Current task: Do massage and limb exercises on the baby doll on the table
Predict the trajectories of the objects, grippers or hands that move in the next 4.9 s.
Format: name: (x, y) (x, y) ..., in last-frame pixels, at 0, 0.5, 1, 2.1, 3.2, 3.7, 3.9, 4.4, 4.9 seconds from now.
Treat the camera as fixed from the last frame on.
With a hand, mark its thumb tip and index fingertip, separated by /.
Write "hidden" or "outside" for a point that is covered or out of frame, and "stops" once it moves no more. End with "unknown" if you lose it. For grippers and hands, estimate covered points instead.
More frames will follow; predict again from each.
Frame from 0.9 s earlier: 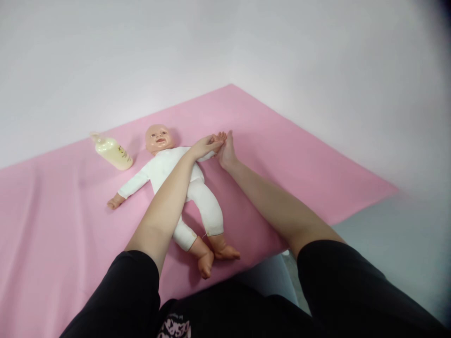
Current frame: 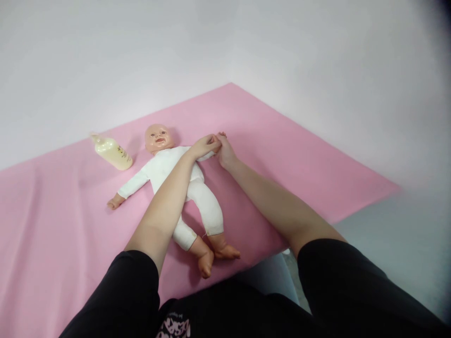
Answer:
left hand: (222, 142)/(218, 144) (221, 147)/(221, 143) (218, 148)/(220, 143) (217, 132)/(219, 144) (215, 133)/(219, 140) (217, 128)/(220, 146) (224, 140)/(222, 145) (214, 142)/(214, 138) (211, 122)/(208, 141)
right hand: (217, 129)/(213, 137) (212, 133)/(212, 137) (212, 133)/(212, 134) (220, 130)/(215, 131) (212, 136)/(215, 130) (218, 130)/(214, 135) (230, 127)/(213, 134) (224, 129)/(205, 125) (204, 142)/(207, 124)

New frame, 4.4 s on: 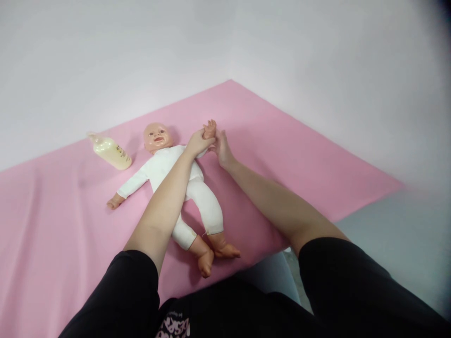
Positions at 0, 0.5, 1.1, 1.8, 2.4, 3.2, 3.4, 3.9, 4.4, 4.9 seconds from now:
left hand: (213, 140)/(213, 137) (210, 121)/(207, 139) (220, 133)/(215, 145) (216, 133)/(218, 140) (216, 127)/(216, 141) (215, 129)/(217, 140) (216, 127)/(217, 141) (222, 143)/(220, 142) (213, 131)/(218, 138) (221, 140)/(220, 140)
right hand: (223, 127)/(204, 123) (203, 141)/(206, 123) (221, 127)/(214, 130) (222, 128)/(214, 132) (220, 129)/(210, 133) (216, 130)/(211, 127) (214, 132)/(211, 129) (223, 127)/(210, 131) (212, 132)/(211, 132) (225, 125)/(211, 131)

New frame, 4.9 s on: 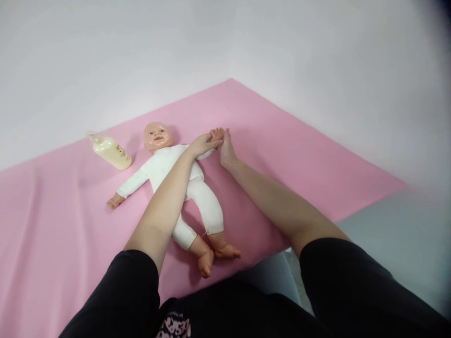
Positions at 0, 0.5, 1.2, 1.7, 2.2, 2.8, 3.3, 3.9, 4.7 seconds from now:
left hand: (221, 139)/(221, 139) (215, 128)/(219, 136) (223, 143)/(222, 138) (214, 127)/(218, 137) (217, 129)/(219, 140) (218, 131)/(220, 140) (214, 127)/(218, 139) (217, 129)/(219, 139) (213, 126)/(216, 139)
right hand: (226, 124)/(212, 130) (207, 136)/(210, 130) (229, 124)/(211, 130) (212, 135)/(211, 129) (213, 144)/(210, 129) (211, 137)/(210, 130) (211, 143)/(210, 128) (211, 138)/(209, 131) (210, 131)/(210, 125)

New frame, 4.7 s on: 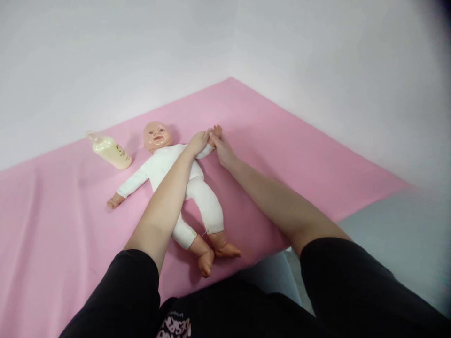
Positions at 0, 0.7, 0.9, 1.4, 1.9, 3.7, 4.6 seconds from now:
left hand: (213, 125)/(216, 138) (223, 142)/(214, 146) (222, 142)/(216, 145) (220, 135)/(218, 144) (215, 130)/(218, 141) (220, 131)/(217, 144) (222, 139)/(217, 143)
right hand: (210, 130)/(210, 124) (215, 129)/(214, 131) (220, 125)/(212, 130) (225, 124)/(214, 124) (210, 132)/(211, 129) (224, 124)/(216, 129) (213, 137)/(214, 129)

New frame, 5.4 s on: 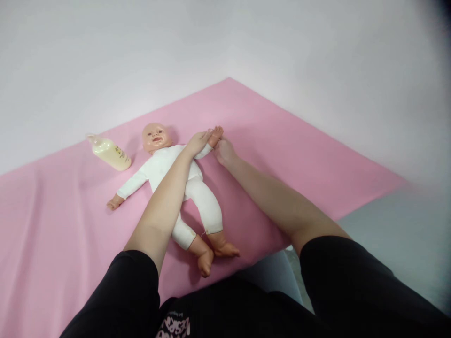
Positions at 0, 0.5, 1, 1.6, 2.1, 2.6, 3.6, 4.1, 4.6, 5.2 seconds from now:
left hand: (215, 128)/(218, 139) (221, 139)/(215, 145) (216, 128)/(218, 140) (213, 128)/(217, 139) (220, 139)/(217, 143) (220, 141)/(216, 144) (220, 138)/(219, 144) (215, 133)/(216, 142) (212, 136)/(216, 136) (175, 157)/(179, 155)
right hand: (211, 140)/(212, 129) (210, 133)/(212, 128) (213, 134)/(211, 129) (211, 131)/(212, 132) (212, 131)/(212, 132) (212, 130)/(212, 133) (218, 127)/(215, 134) (216, 128)/(216, 131) (219, 128)/(223, 127) (222, 134)/(224, 126)

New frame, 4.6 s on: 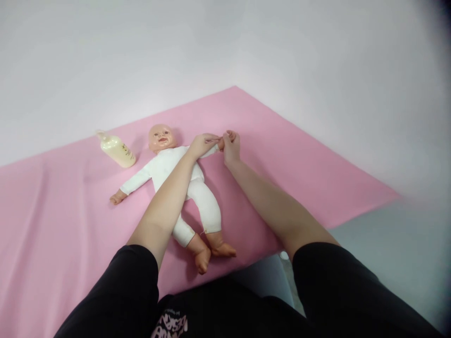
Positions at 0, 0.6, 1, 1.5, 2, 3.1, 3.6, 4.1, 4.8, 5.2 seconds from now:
left hand: (216, 140)/(220, 140) (179, 158)/(183, 156) (156, 183)/(155, 179) (149, 183)/(135, 181) (133, 179)/(125, 176) (163, 195)/(166, 195) (163, 195)/(166, 193) (160, 196)/(164, 192) (154, 190)/(151, 188) (155, 189)/(151, 185)
right hand: (224, 132)/(227, 132) (225, 138)/(228, 131) (221, 142)/(222, 134) (203, 154)/(199, 146) (150, 180)/(137, 167) (154, 198)/(148, 194) (154, 197)/(148, 194) (156, 193)/(147, 193) (155, 191)/(139, 185) (157, 189)/(141, 185)

